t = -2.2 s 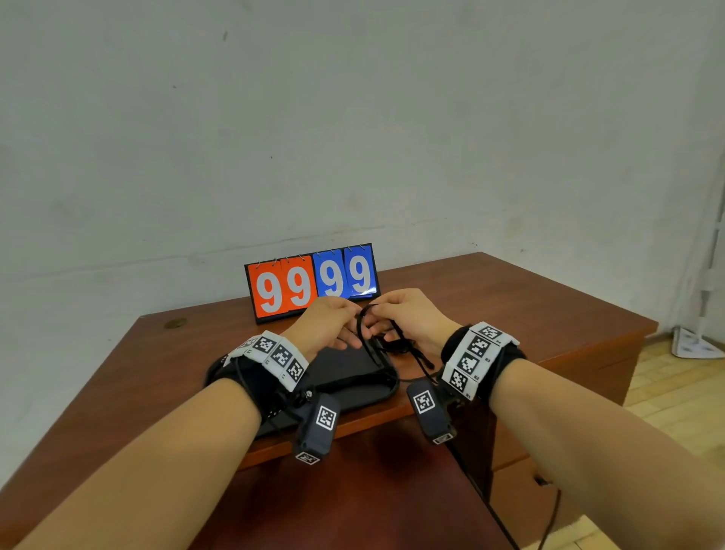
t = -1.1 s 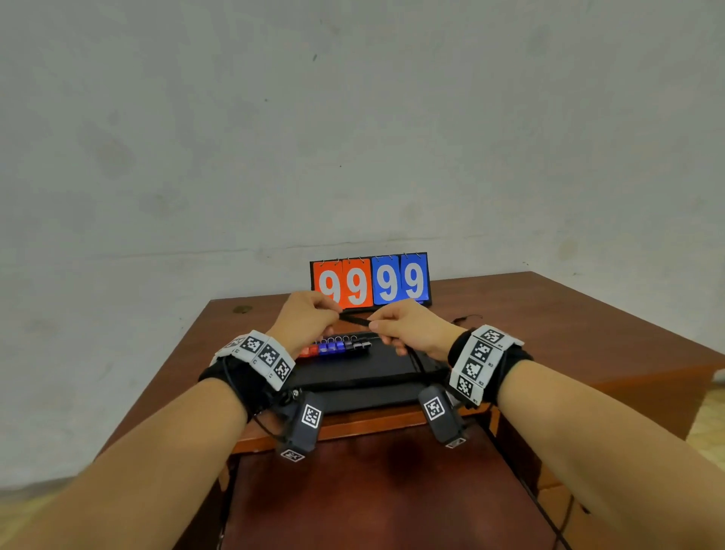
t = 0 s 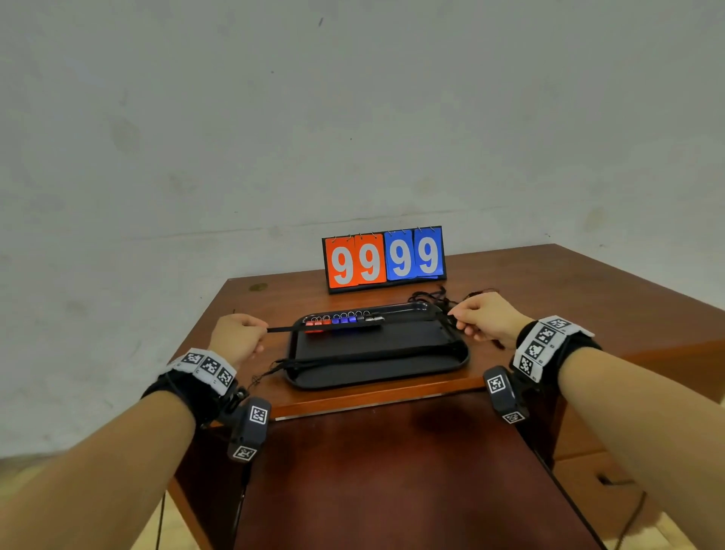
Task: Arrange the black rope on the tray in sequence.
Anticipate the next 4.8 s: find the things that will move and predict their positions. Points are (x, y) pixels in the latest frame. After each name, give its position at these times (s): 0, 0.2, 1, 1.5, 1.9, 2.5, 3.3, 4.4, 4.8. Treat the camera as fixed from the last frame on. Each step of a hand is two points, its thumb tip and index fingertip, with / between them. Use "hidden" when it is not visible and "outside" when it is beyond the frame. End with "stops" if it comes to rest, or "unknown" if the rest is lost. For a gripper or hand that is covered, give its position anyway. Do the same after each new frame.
black rope: (362, 323) (371, 335) (372, 351) (373, 350) (373, 350) (377, 348) hidden hidden hidden
black rope: hidden hidden hidden hidden hidden hidden (482, 306) (500, 309) (509, 308)
left hand: (258, 331)/(266, 330) (270, 338)/(276, 338) (284, 353)/(291, 352) (311, 359)/(309, 343) (302, 359)/(304, 357) (307, 345)/(309, 340) (450, 317)/(456, 314) (498, 293)/(504, 290) (517, 296)/(529, 293)
right hand: (457, 312)/(449, 318) (462, 319)/(456, 319) (454, 337)/(454, 337) (443, 349)/(435, 337) (448, 346)/(439, 340) (448, 332)/(443, 322) (516, 314)/(511, 303) (513, 286)/(511, 288) (527, 276)/(516, 288)

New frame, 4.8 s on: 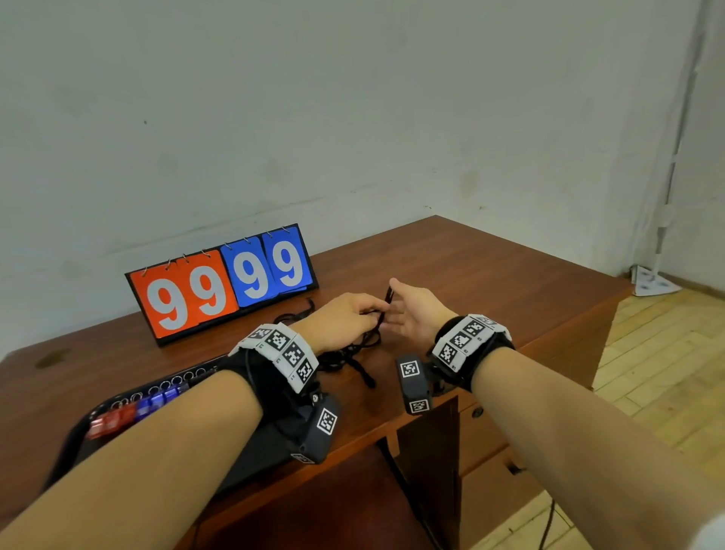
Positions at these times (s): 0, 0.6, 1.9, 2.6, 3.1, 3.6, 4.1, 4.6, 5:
black rope: (374, 330) (379, 326) (228, 331) (120, 405) (161, 431) (177, 445) stops
left hand: (376, 318)/(392, 307) (353, 295)/(355, 300) (128, 345)/(131, 339) outside (5, 485)/(10, 487) (30, 494)/(40, 495) (17, 507)/(41, 506) (25, 503)/(46, 503) (69, 520)/(71, 484)
right hand: (390, 282)/(383, 295) (367, 299)/(354, 301) (263, 326)/(259, 329) (268, 345)/(260, 351) (297, 373)/(291, 374) (296, 383)/(292, 384) (298, 384)/(294, 371) (303, 380)/(298, 376) (286, 412)/(278, 379)

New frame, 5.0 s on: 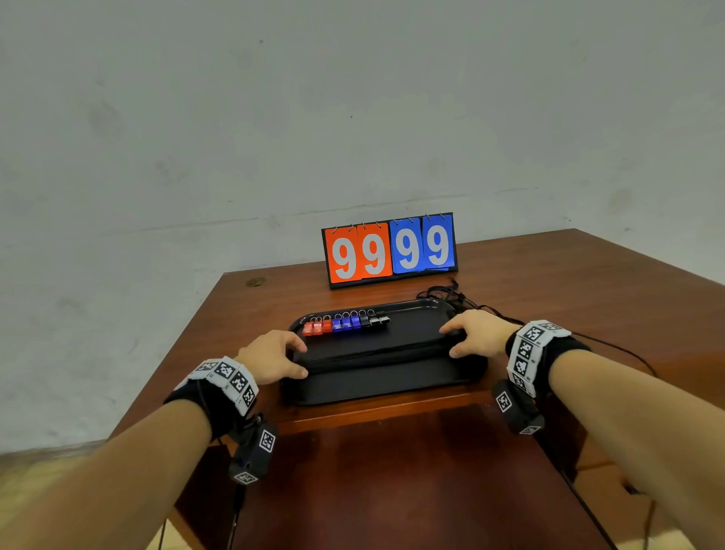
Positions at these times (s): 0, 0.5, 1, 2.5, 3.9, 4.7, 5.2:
black rope: hidden hidden hidden (507, 317) (578, 294) (558, 293) (574, 288)
left hand: (307, 376)/(307, 355) (304, 372)/(304, 365) (325, 331)/(330, 334) (488, 325)/(498, 324) (530, 290)/(533, 302) (537, 302)/(537, 303) (524, 303)/(524, 303)
right hand: (451, 352)/(441, 328) (459, 350)/(450, 340) (500, 322)/(479, 310) (529, 322)/(531, 332) (643, 283)/(628, 281) (586, 282)/(569, 287) (628, 263)/(611, 264)

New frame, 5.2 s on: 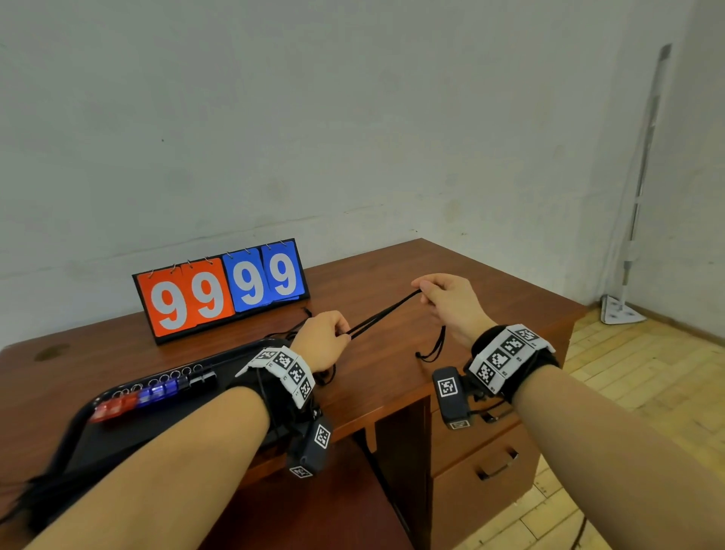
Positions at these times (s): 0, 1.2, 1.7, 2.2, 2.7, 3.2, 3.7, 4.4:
black rope: (387, 311) (377, 329) (374, 327) (371, 329) (384, 331) (371, 324) (369, 348) (380, 330)
left hand: (348, 333)/(348, 333) (351, 333)/(362, 335) (358, 313)/(363, 323) (339, 319)/(345, 323) (368, 322)/(373, 327) (359, 304)/(363, 312) (320, 298)/(325, 301) (331, 298)/(343, 308)
right hand: (426, 281)/(412, 284) (388, 323)/(387, 337) (382, 320)/(381, 340) (383, 321)/(380, 343) (387, 317)/(381, 341) (374, 330)/(370, 329) (397, 325)/(389, 334) (355, 303)/(348, 307)

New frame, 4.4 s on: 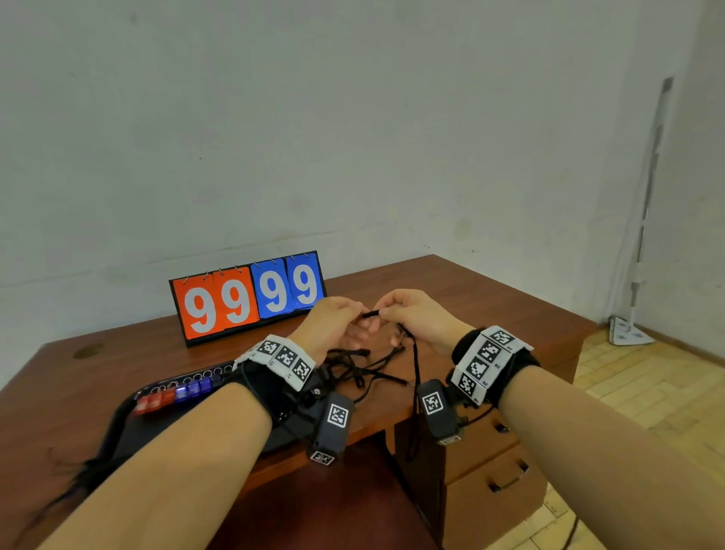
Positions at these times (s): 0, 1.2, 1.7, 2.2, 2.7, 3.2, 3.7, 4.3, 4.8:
black rope: (406, 335) (118, 399) (199, 401) (211, 421) (213, 423) (253, 409) hidden hidden hidden
black rope: hidden hidden hidden hidden hidden (366, 368) (366, 368) (379, 364) (365, 348)
left hand: (361, 305)/(370, 314) (46, 406)/(51, 407) (83, 430)/(92, 428) (77, 457)/(88, 460) (92, 460)/(93, 461) (201, 389)/(211, 383) (331, 365)/(341, 365) (358, 367)/(366, 366) (380, 322)/(377, 305)
right hand: (382, 309)/(376, 313) (173, 387)/(166, 384) (297, 373)/(293, 377) (313, 381)/(309, 382) (316, 382)/(308, 381) (363, 348)/(353, 344) (417, 358)/(405, 345) (402, 364)/(403, 369) (380, 307)/(377, 296)

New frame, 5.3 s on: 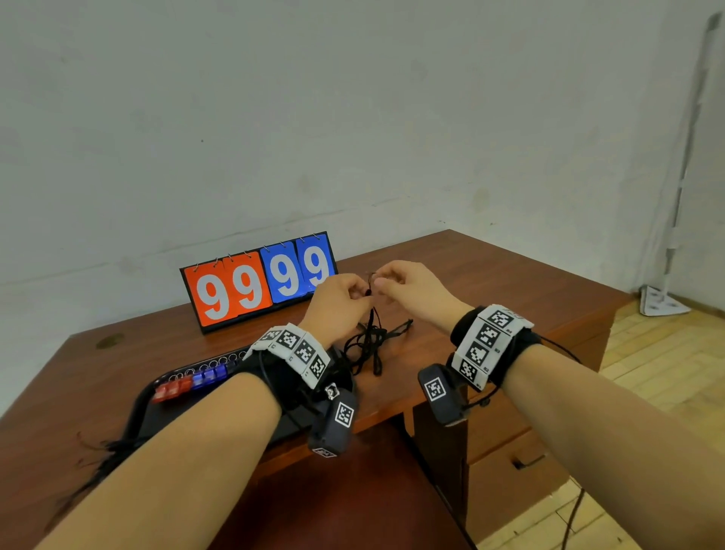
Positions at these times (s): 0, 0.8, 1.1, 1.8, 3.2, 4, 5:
black rope: (372, 327) (362, 293) (351, 291) (311, 302) (229, 400) (234, 411) (244, 412)
left hand: (375, 297)/(373, 295) (301, 288)/(303, 285) (276, 288)/(279, 284) (198, 307)/(201, 303) (89, 435)/(87, 442) (109, 446)/(104, 458) (170, 395)/(169, 387)
right hand: (376, 280)/(373, 278) (396, 294)/(385, 294) (411, 290)/(401, 289) (408, 293)/(400, 294) (337, 354)/(337, 356) (338, 363)/(335, 365) (372, 336)/(370, 333)

